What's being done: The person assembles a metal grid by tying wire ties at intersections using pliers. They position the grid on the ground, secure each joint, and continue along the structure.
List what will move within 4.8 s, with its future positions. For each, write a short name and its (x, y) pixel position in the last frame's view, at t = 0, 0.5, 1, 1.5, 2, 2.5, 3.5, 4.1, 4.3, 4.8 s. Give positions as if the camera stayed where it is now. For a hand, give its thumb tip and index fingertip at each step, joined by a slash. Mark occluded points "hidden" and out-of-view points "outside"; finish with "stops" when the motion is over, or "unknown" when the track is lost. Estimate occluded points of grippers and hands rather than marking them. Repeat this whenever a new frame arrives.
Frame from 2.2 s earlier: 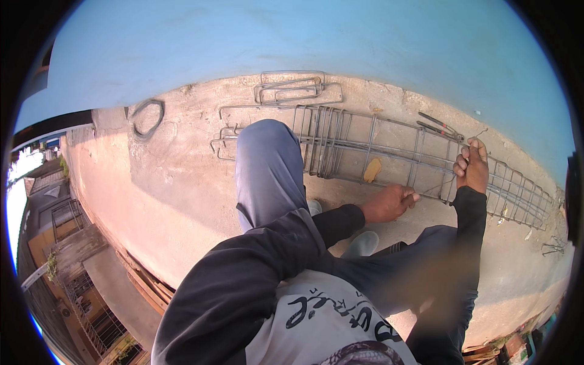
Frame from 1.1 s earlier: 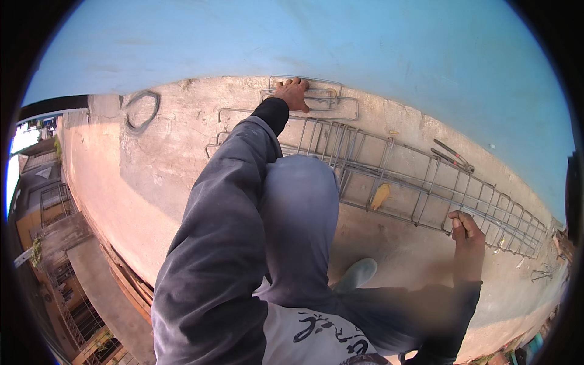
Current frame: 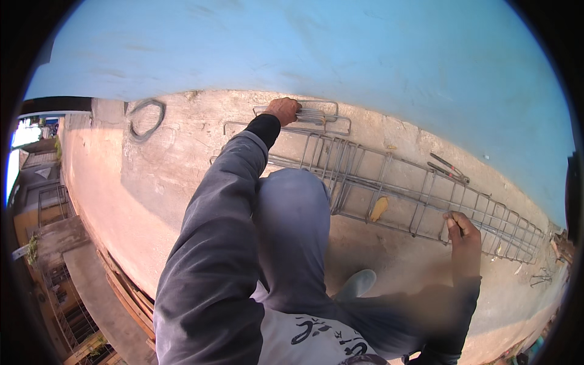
bunch of loose rectangular steel stirrups: (307, 116) (303, 118) (297, 111) (220, 93) (202, 108) stops
length of thin tie wire: (447, 224) (447, 223) (447, 222) (445, 222) (428, 241) (410, 228) (371, 221) (365, 219) (365, 219) (369, 214)
pair of rectangular steel stirrups: (311, 153) (311, 153) (311, 153) (311, 153) (311, 153) (295, 154) hidden (259, 139) stops
left hand: (295, 116)/(297, 110) (295, 123)/(293, 116) (289, 116)/(289, 111) (208, 94)/(206, 86) (304, 151)/(298, 148) (295, 151)/(294, 152) (389, 143)/(389, 131) (394, 156)/(386, 151) (391, 156)/(382, 154) (391, 156)/(380, 153)
right hand: (450, 221)/(447, 218) (451, 221)/(447, 218) (450, 219)/(447, 217) (448, 216)/(440, 216) (423, 215)/(419, 216) (401, 223)/(402, 225) (389, 191)/(385, 191) (371, 195)/(368, 200) stops

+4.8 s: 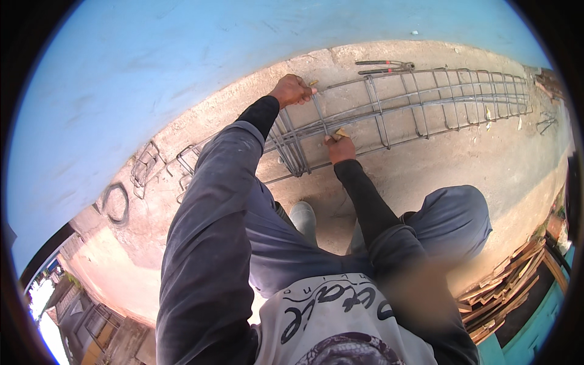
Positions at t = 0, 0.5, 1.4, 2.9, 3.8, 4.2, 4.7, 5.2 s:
length of thin tie wire: (336, 153) (353, 130) (328, 96) (317, 92) (313, 96) (309, 96) (310, 95) (312, 92)
left hand: (317, 91)/(308, 95) (316, 91)/(306, 96) (324, 90)/(315, 94) (310, 82)/(305, 87) (309, 98)/(312, 103) (307, 101)/(310, 104) (308, 99)/(308, 95) (306, 92)/(304, 88)
right hand: (325, 137)/(330, 141) (349, 123)/(352, 121) (325, 97)/(322, 97) (314, 96)/(316, 98) (312, 90)/(326, 95) stops

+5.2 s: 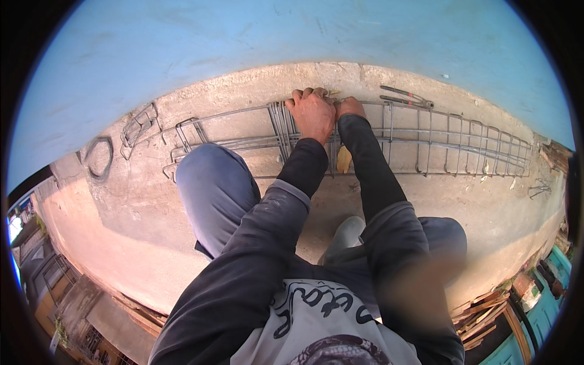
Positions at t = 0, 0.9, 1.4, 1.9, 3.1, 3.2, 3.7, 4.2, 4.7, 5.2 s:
pincer pliers with red and black handles: (410, 98) (410, 98) (410, 98) (410, 98) (410, 98) (408, 98) (415, 88) (463, 128) (415, 148) (391, 142)
length of thin tie wire: (335, 102) (337, 102) (326, 91) (339, 93) (342, 85) stops
left hand: (325, 99)/(324, 95) (326, 104)/(327, 103) (335, 103)/(329, 103) (336, 101)/(330, 102) (332, 104)/(321, 104) (331, 104)/(321, 103) (331, 106)/(321, 106) (345, 122)/(334, 104) (407, 162)/(403, 167) (393, 138)/(398, 152)
right hand: (332, 100)/(341, 106) (347, 105)/(347, 106) (329, 88)/(329, 87) (345, 100)/(347, 99) (428, 100)/(425, 95) (425, 100)/(421, 94) (422, 91)/(418, 86) (461, 123)/(462, 124) (428, 146)/(428, 147) (399, 160)/(398, 147)

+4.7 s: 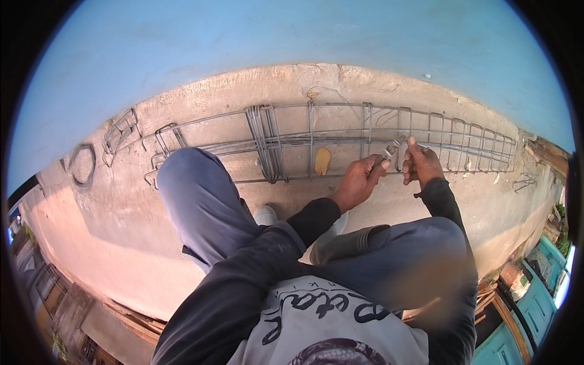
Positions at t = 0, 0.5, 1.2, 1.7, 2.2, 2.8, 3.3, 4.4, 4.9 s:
pincer pliers with red and black handles: (394, 153) (370, 147) (329, 197) (333, 198) (383, 142) (347, 90) (325, 85) (337, 94) (331, 90)
length of thin tie wire: (321, 89) (321, 89) (321, 89) (321, 89) (321, 89) (321, 89) (321, 89) (324, 88) (330, 67)
left hand: (387, 165)/(383, 170) (373, 141)/(379, 155) (317, 115)/(303, 90) (317, 117)/(309, 98) (319, 116)/(308, 100) (320, 114)/(307, 99) (320, 114)/(306, 99) (320, 114)/(308, 99) (345, 102)/(336, 77)
right hand: (409, 148)/(409, 148) (379, 162)/(379, 148) (338, 211)/(329, 201) (337, 213)/(333, 202) (393, 163)/(387, 148) (383, 88)/(358, 87) (363, 79)/(345, 83) (356, 97)/(364, 90) (352, 94)/(372, 90)

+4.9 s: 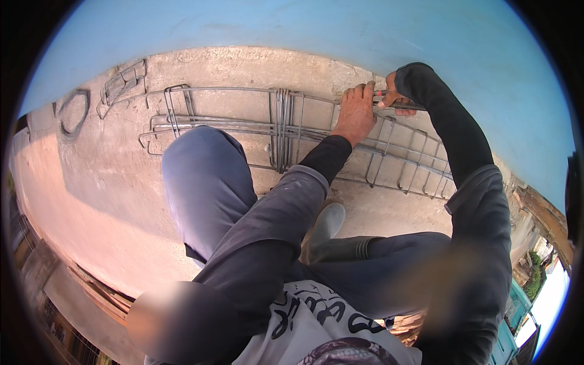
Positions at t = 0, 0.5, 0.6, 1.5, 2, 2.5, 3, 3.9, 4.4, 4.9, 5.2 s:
pincer pliers with red and black handles: (381, 99) (380, 96) (382, 99) (394, 109) (394, 109) (387, 97) (393, 115) (392, 105) (390, 95) (392, 109) (386, 97)
length of thin tie wire: (373, 75) (388, 57) (399, 65) hidden hidden hidden hidden hidden (395, 67) hidden hidden
left hand: (373, 112)/(372, 86) (376, 103)/(376, 88) (380, 102)/(380, 87) (387, 107)/(390, 93) (383, 110)/(395, 89) (391, 106)/(388, 90) (386, 115)/(388, 108) (388, 110)/(393, 94) (385, 102)/(392, 92) (384, 111)/(392, 97) (380, 103)/(387, 96)
right hand: (384, 107)/(403, 109) (405, 95)/(398, 83) (405, 101)/(404, 93) (400, 113)/(411, 118) (399, 108)/(411, 116) (407, 109)/(415, 104) (400, 128)/(411, 129) (407, 118)/(415, 112) (404, 93)/(401, 83) (405, 125)/(411, 123) (412, 103)/(407, 89)

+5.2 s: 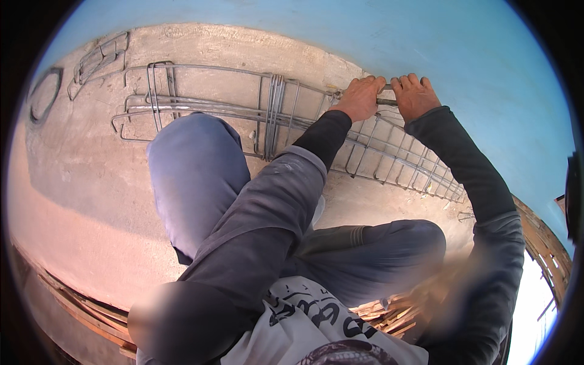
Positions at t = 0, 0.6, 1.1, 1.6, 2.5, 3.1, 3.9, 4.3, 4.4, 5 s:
pincer pliers with red and black handles: (381, 95) (381, 116) (382, 117) (390, 114) (400, 131) (393, 112) (391, 132) (408, 151) (414, 152) (414, 152)
length of thin tie wire: hidden hidden hidden (389, 99) (370, 103) (355, 106) (376, 87) (398, 102) (404, 112) (412, 150)
left hand: (374, 100)/(382, 95) (369, 112)/(380, 109) (364, 120)/(371, 117) (372, 112)/(373, 106) (386, 126)/(382, 118) (370, 117)/(367, 116) (373, 89)/(378, 95) (400, 125)/(391, 125) (405, 144)/(396, 141) (391, 172)/(386, 176)
right hand: (405, 104)/(402, 91) (390, 125)/(398, 135) (392, 135)/(392, 136) (400, 125)/(390, 114) (404, 141)/(393, 135) (394, 130)/(385, 128) (395, 148)/(387, 146) (416, 164)/(415, 157) (420, 142)/(417, 134) (452, 121)/(445, 118)

